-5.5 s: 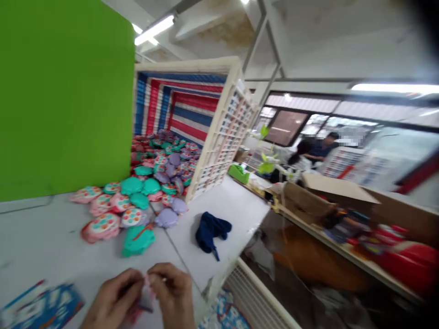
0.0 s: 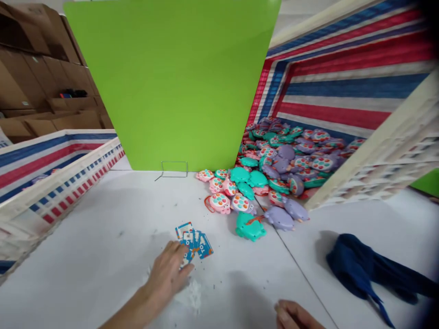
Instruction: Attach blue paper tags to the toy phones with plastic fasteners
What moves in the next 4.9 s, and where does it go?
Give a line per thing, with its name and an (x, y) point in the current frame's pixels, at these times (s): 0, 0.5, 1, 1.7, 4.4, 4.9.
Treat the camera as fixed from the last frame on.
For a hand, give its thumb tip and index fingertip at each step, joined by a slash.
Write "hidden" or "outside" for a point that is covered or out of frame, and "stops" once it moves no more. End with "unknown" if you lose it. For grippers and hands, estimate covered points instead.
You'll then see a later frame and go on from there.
blue paper tag: (187, 257) (187, 254) (192, 259) (216, 275) hidden hidden
left hand: (193, 271)/(196, 265) (180, 264)/(186, 246) (194, 256)/(188, 268) (213, 274)/(211, 293) (264, 201)/(261, 197) (259, 188)/(253, 192)

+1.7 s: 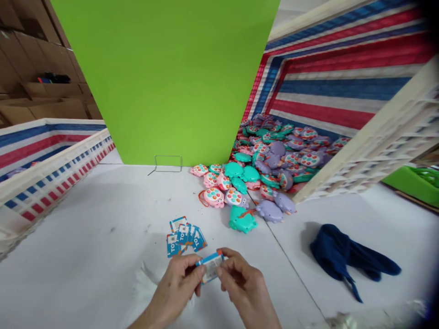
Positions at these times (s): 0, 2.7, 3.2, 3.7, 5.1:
purple toy phone: (243, 201) (243, 201) (248, 197) (246, 229) hidden
blue paper tag: (211, 267) hidden hidden (254, 258) hidden
left hand: (207, 266)/(206, 284) (255, 195)/(252, 191) (251, 183)/(245, 187) (247, 211)/(241, 216) unknown

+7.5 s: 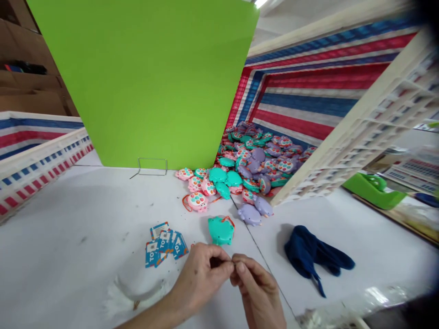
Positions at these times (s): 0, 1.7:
right hand: (237, 267)/(234, 266) (185, 303)/(183, 301)

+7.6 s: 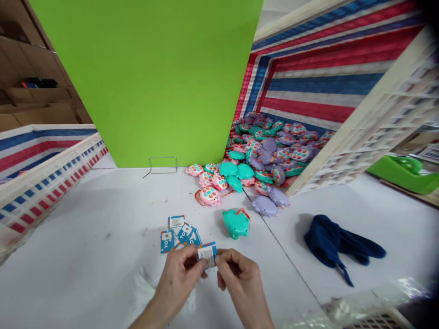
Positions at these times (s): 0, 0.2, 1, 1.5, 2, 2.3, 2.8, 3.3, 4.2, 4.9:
teal toy phone: (236, 223) (236, 223) (236, 223) (240, 215) (229, 218) (225, 241) (226, 252) (229, 258) hidden hidden
blue paper tag: (207, 255) (209, 258) (231, 308) (246, 288) (258, 272) (246, 267) (241, 263) (240, 264) hidden hidden
thin plastic fastener: (215, 259) (214, 260) hidden hidden (252, 251) (239, 240) (232, 236) (228, 232) hidden hidden
left hand: (206, 261)/(207, 266) (206, 268)/(212, 277) (222, 285)/(222, 296) (246, 239)/(254, 226) (230, 219)/(236, 218) (224, 219)/(226, 225) (223, 227)/(223, 234) (223, 232)/(226, 238) unknown
right hand: (216, 255)/(219, 273) (217, 257)/(218, 273) (225, 285)/(228, 295) unknown

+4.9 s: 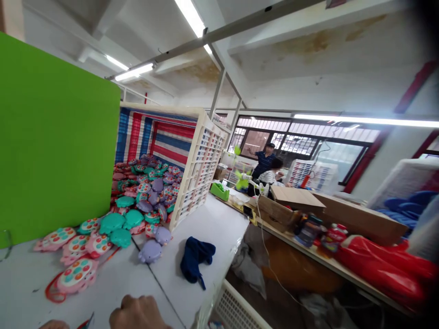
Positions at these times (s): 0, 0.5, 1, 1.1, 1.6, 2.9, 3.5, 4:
teal toy phone: hidden hidden (60, 324) (63, 316) hidden outside outside outside
thin plastic fastener: hidden hidden (79, 298) (78, 300) (73, 308) (67, 322) (62, 327) outside

